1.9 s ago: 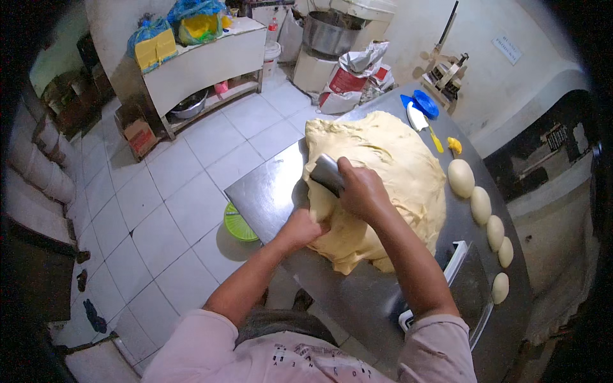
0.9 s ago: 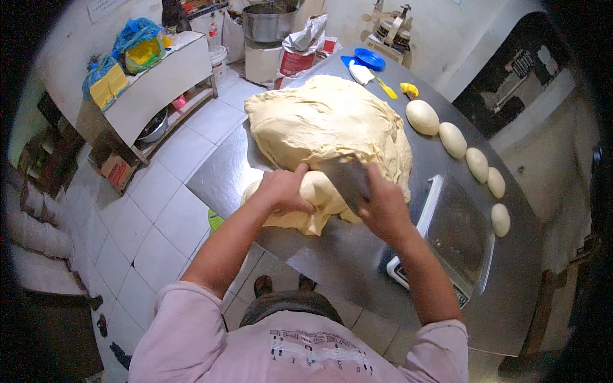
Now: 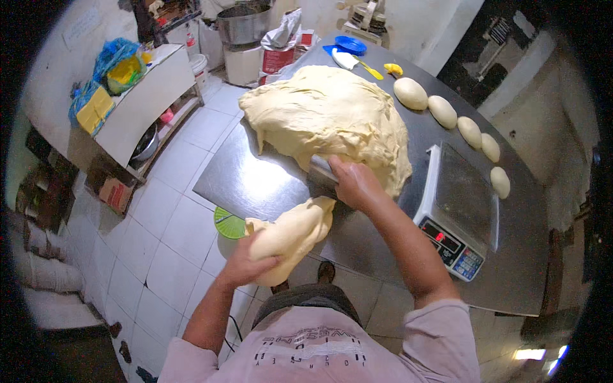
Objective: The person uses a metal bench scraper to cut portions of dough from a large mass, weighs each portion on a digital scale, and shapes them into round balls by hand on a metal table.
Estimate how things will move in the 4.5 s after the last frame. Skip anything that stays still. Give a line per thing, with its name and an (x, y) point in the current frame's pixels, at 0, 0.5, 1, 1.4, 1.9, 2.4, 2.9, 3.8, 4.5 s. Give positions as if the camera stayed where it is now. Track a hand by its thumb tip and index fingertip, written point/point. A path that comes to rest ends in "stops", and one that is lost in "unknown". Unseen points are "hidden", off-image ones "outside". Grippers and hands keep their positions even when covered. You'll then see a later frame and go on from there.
metal bench scraper: (323, 173) (518, 222) (520, 279) (523, 286) (513, 272) (509, 250) (498, 236) (503, 223) (504, 255)
dough portion: (289, 237) (460, 179) (488, 205) (483, 203) stops
left hand: (279, 256)/(275, 231) (457, 146)/(427, 96) (472, 198)/(480, 187) (422, 124)/(423, 99) (342, 165)/(356, 143) (345, 158)/(346, 142) (478, 209)/(484, 200) (336, 148)/(324, 137) (462, 189)/(466, 180)
right hand: (339, 182)/(337, 166) (520, 227)/(532, 217) (525, 280)/(531, 278) (527, 297)/(525, 290) (519, 284)/(517, 278) (517, 262)/(521, 250) (502, 250)/(522, 234) (507, 238)/(521, 231) (512, 265)/(523, 255)

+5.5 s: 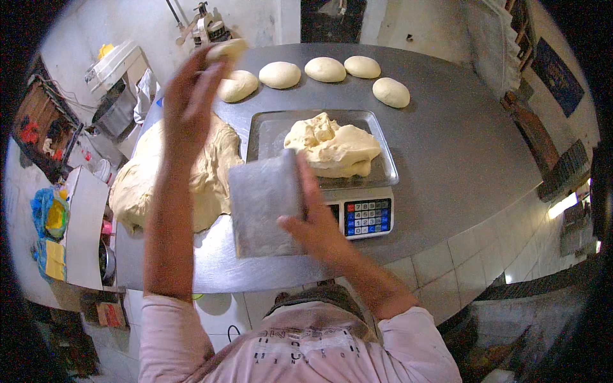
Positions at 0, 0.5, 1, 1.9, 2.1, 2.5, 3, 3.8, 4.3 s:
metal bench scraper: (266, 206) (415, 171) (411, 178) (260, 200) (334, 163) (356, 158) (366, 163) (362, 168) (308, 193)
left hand: (223, 72)/(225, 60) (164, 175)/(155, 175) (264, 157)/(262, 149) (252, 85)/(254, 74) (174, 144)/(170, 126) (196, 163)/(184, 142) (289, 157)/(290, 161) (304, 163)/(306, 152) (183, 123)/(188, 113)
right hand: (288, 221)/(307, 153) (430, 179)/(451, 154) (425, 187)/(447, 162) (291, 209)/(306, 145) (350, 179)/(377, 136) (373, 172)/(407, 131) (383, 182)/(418, 138) (370, 183)/(403, 145) (327, 212)/(354, 151)

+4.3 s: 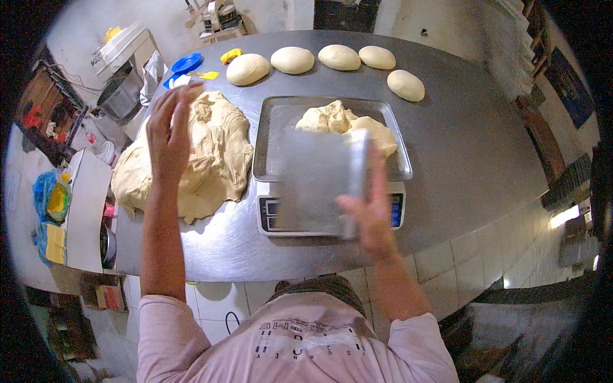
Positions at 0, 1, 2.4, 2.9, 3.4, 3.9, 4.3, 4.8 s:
metal bench scraper: (323, 184) (407, 157) (178, 107) (267, 122) (370, 167) (286, 182) (199, 144) (199, 144)
left hand: (193, 105)/(198, 94) (174, 184)/(166, 173) (171, 224)/(170, 218) (173, 215)/(166, 204) (305, 149)/(305, 138) (264, 131)/(263, 126) (170, 189)/(166, 183) (286, 169)/(284, 161)
right hand: (341, 205)/(372, 143) (427, 174)/(451, 145) (167, 116)/(219, 75) (266, 138)/(315, 96) (382, 178)/(421, 142) (298, 185)/(327, 129) (240, 128)/(250, 93) (323, 139)/(315, 117)

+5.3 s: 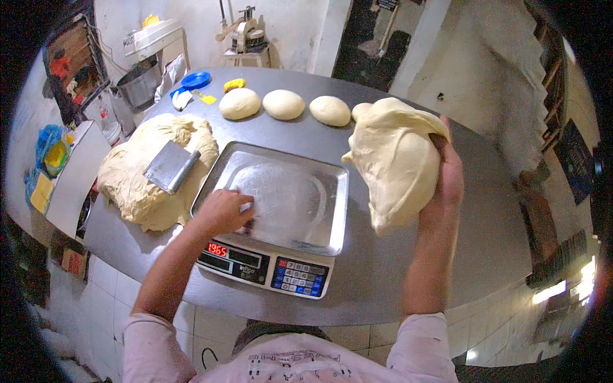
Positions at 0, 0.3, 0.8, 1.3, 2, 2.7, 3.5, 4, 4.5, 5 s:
dough portion: (397, 161) (394, 220) (401, 294) (525, 182) (414, 251) (480, 207) (405, 243) (430, 278) (392, 266) (408, 260)
left hand: (262, 214)/(265, 202) (344, 202)/(369, 198) (405, 271)/(402, 253) (488, 222)/(497, 208) (393, 260)/(386, 263) (471, 255)/(478, 227) (397, 223)/(381, 223) (458, 262)/(446, 252) (388, 237)/(373, 232) (409, 239)/(402, 240)
right hand: (437, 135)/(421, 121) (449, 196)/(437, 162) (415, 281)/(415, 250) (506, 230)/(516, 218) (414, 223)/(414, 210) (462, 245)/(473, 228) (454, 281)/(460, 269) (454, 273)/(460, 259) (401, 243)/(401, 236) (433, 266)/(426, 254)

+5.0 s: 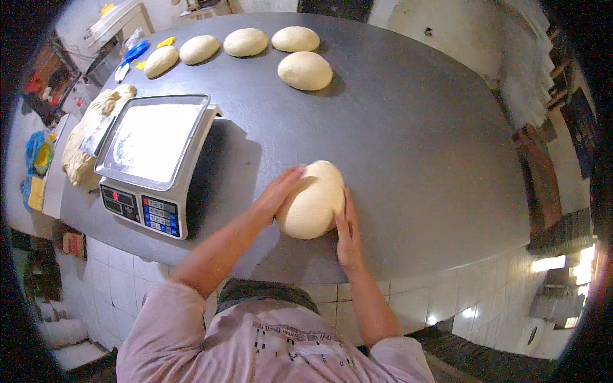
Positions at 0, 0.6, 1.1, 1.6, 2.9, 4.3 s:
metal bench scraper: (95, 136) (95, 136) (95, 136) (95, 136) (95, 136) (116, 126)
dough portion: (311, 200) (311, 235) (298, 200) (324, 226) (247, 66) (247, 66)
left hand: (300, 171)/(307, 174) (328, 206)/(331, 206) (266, 181)/(268, 180) (326, 203)/(321, 191) (98, 202)/(103, 200) (61, 177)/(66, 182)
right hand: (343, 211)/(343, 194) (331, 231)/(344, 212) (313, 176)/(318, 160) (343, 230)/(357, 208) (222, 167)/(225, 165) (128, 122)/(140, 111)

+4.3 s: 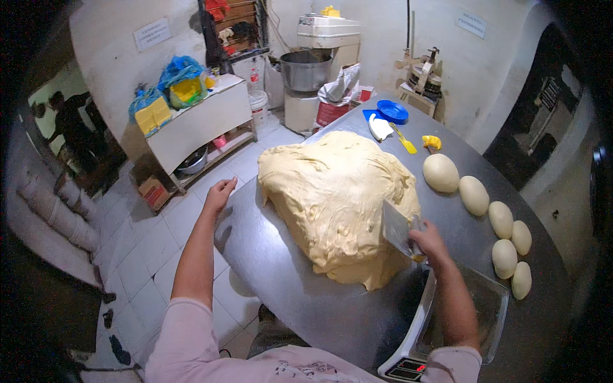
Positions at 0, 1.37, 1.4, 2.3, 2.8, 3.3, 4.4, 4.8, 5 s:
metal bench scraper: (402, 231) (250, 157) (251, 157) (248, 176) (410, 239) outside (481, 355) (487, 367) (443, 329)
dough portion: hidden (252, 231) (249, 233) (236, 230) (218, 191) (490, 305) (479, 289) stops
digital scale: (450, 326) (450, 326) (450, 326) (450, 326) (450, 326) (450, 326) (449, 305) (448, 299) (448, 299)
left hand: (236, 179)/(234, 187) (240, 245)/(246, 227) (232, 251)/(238, 231) (240, 250)/(248, 234) (179, 181)/(209, 166) (503, 320)/(509, 295) (412, 272)/(407, 272) (304, 264)/(291, 254) (329, 276)/(311, 246)
right hand: (412, 235)/(418, 226) (271, 179)/(263, 148) (273, 179)/(264, 147) (269, 200)/(265, 167) (415, 246)/(440, 235) outside (481, 363)/(478, 350) (482, 377)/(487, 370) (442, 344)/(469, 331)

